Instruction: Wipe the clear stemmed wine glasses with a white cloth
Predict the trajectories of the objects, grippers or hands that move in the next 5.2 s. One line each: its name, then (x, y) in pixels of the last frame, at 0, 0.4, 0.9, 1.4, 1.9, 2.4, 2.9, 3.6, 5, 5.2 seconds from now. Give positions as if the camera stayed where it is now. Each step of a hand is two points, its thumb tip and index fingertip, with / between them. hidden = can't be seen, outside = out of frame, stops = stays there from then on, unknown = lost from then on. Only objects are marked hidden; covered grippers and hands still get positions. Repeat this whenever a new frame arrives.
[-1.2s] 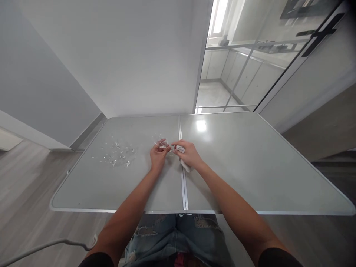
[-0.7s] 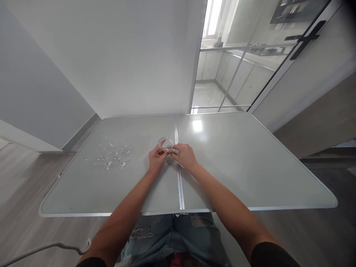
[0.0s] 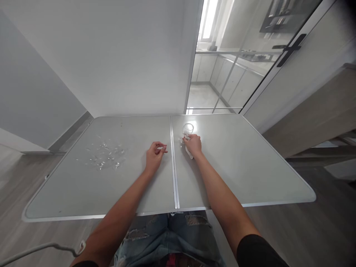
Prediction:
white cloth: (189, 150) (189, 150) (187, 164) (173, 162) (164, 153) (172, 161) (164, 155) (173, 144) (168, 155) (164, 152)
clear stemmed wine glass: (114, 157) (114, 157) (114, 157) (111, 159) (111, 156) (154, 152) (133, 135) (163, 151) stops
left hand: (165, 147)/(163, 147) (168, 151)/(168, 151) (126, 174)/(123, 175) (118, 163)/(106, 160) (121, 159)/(113, 156) (163, 156)/(158, 153) (144, 141)/(139, 137) (162, 159)/(157, 148) (164, 162)/(161, 150) (162, 159)/(160, 149)
right hand: (184, 139)/(185, 140) (185, 140)/(188, 138) (177, 151)/(177, 156) (170, 144)/(168, 147) (172, 141)/(174, 148) (171, 141)/(172, 147) (170, 153)/(168, 155) (173, 149)/(174, 142) (173, 145)/(165, 139) (164, 154)/(161, 140)

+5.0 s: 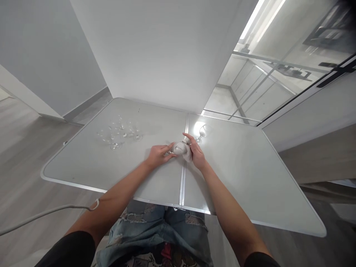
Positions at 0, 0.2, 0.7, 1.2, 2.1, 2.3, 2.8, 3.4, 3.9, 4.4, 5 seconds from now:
white cloth: (184, 151) (181, 147) (181, 147) (183, 146) (182, 146) (185, 148) (186, 148) (186, 149) (183, 146) (180, 147) (188, 143)
right hand: (193, 142)/(184, 134) (182, 149)/(179, 135) (184, 147)/(182, 133) (190, 142)/(184, 133) (188, 142)/(182, 137) (193, 141)/(185, 134) (197, 140)/(184, 135) (198, 140)/(185, 134) (190, 141)/(185, 135) (187, 143)/(180, 137) (189, 144)/(188, 132)

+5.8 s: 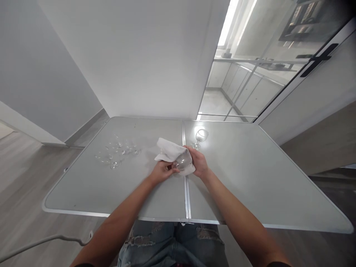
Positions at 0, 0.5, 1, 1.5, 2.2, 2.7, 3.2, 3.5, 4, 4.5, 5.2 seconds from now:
white cloth: (173, 154) (176, 157) (178, 159) (177, 162) (176, 165) (181, 164) (177, 163) (181, 163) (180, 162) (179, 160) (175, 152)
clear stemmed wine glass: (181, 161) (175, 154) (179, 157) (179, 161) (180, 166) (180, 162) (183, 165) (180, 162) (181, 163) (178, 159) (170, 150)
left hand: (180, 170)/(173, 172) (170, 159)/(174, 165) (178, 164)/(174, 169) (170, 165)/(171, 168) (176, 167)/(171, 170) (172, 166)/(171, 169) (177, 169)/(173, 171) (174, 167)/(173, 169) (179, 165)/(173, 171) (173, 164)/(173, 166) (174, 155)/(175, 156)
right hand: (188, 147)/(181, 151) (182, 163)/(178, 151) (179, 163)/(179, 151) (176, 161)/(177, 159) (177, 176)/(174, 165) (178, 153)/(183, 159) (178, 171)/(178, 166) (179, 155)/(181, 159) (179, 168)/(177, 161) (180, 150)/(178, 151) (178, 156)/(175, 148)

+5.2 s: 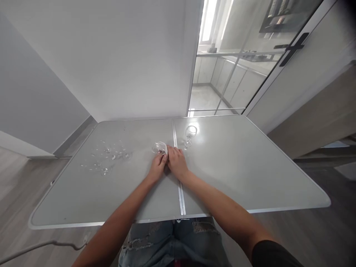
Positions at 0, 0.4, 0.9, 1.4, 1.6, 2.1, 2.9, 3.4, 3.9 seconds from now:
white cloth: (166, 152) (166, 171) (165, 168) (166, 176) (167, 164) (164, 169) (165, 167) (164, 164) (164, 163)
left hand: (165, 155)/(166, 156) (155, 154)/(160, 146) (161, 157)/(159, 146) (153, 159)/(159, 147) (158, 156)/(157, 145) (156, 156)/(158, 146) (156, 155)/(157, 145) stops
right hand: (170, 156)/(166, 148) (162, 162)/(162, 164) (164, 163)/(164, 162) (162, 162)/(163, 166) (165, 160)/(166, 160) (162, 163)/(163, 164) (163, 162)/(165, 162) stops

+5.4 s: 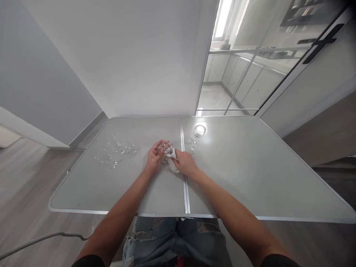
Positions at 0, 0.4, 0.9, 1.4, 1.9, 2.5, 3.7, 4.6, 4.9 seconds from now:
white cloth: (172, 161) (170, 159) (176, 151) (176, 150) (173, 153) (175, 150) (173, 150) (177, 163) (182, 168)
clear stemmed wine glass: (165, 149) (163, 148) (160, 147) (158, 154) (154, 152) (154, 152) (156, 154) (160, 152) (166, 155)
left hand: (163, 151)/(163, 141) (160, 151)/(162, 141) (165, 153)/(157, 141) (172, 154)/(170, 153) (166, 150)/(164, 150) (166, 150)/(164, 150) (166, 150)/(164, 150) (172, 153)/(170, 151) (175, 157)/(173, 154)
right hand: (170, 158)/(172, 158) (178, 145)/(175, 150) (177, 147)/(174, 147) (176, 149)/(175, 149) (173, 152)/(171, 149) (175, 152)/(174, 148) (174, 153)/(171, 151) (172, 156)/(171, 151) (173, 160)/(173, 157)

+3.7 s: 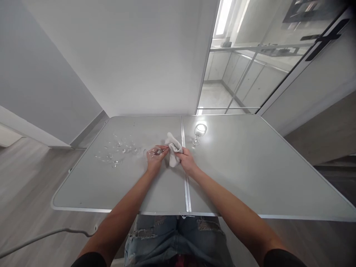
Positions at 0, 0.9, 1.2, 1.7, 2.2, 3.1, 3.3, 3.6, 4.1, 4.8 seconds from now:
white cloth: (174, 149) (178, 162) (183, 167) (195, 152) (195, 149) (181, 175) (199, 170) (224, 158) (229, 160) (236, 163)
clear stemmed wine glass: (199, 133) (199, 133) (199, 133) (200, 133) (201, 132) (209, 136) stops
clear stemmed wine glass: (157, 153) (161, 151) (167, 155) (169, 153) (168, 152) (174, 152) (201, 151) (233, 139) (228, 138) (222, 137)
left hand: (167, 149)/(165, 149) (173, 152)/(171, 150) (176, 156)/(174, 154) (177, 156)/(174, 155) (176, 156)/(174, 155) (179, 160)/(179, 157) (179, 159)/(180, 152) (177, 156)/(181, 155) (175, 154)/(179, 156) (177, 159)/(179, 162)
right hand: (175, 152)/(172, 150) (173, 155)/(172, 151) (174, 159)/(174, 156) (197, 140)/(200, 139) (199, 138)/(200, 137) (178, 162)/(177, 164) (201, 157)/(199, 155) (225, 145)/(226, 146) unknown

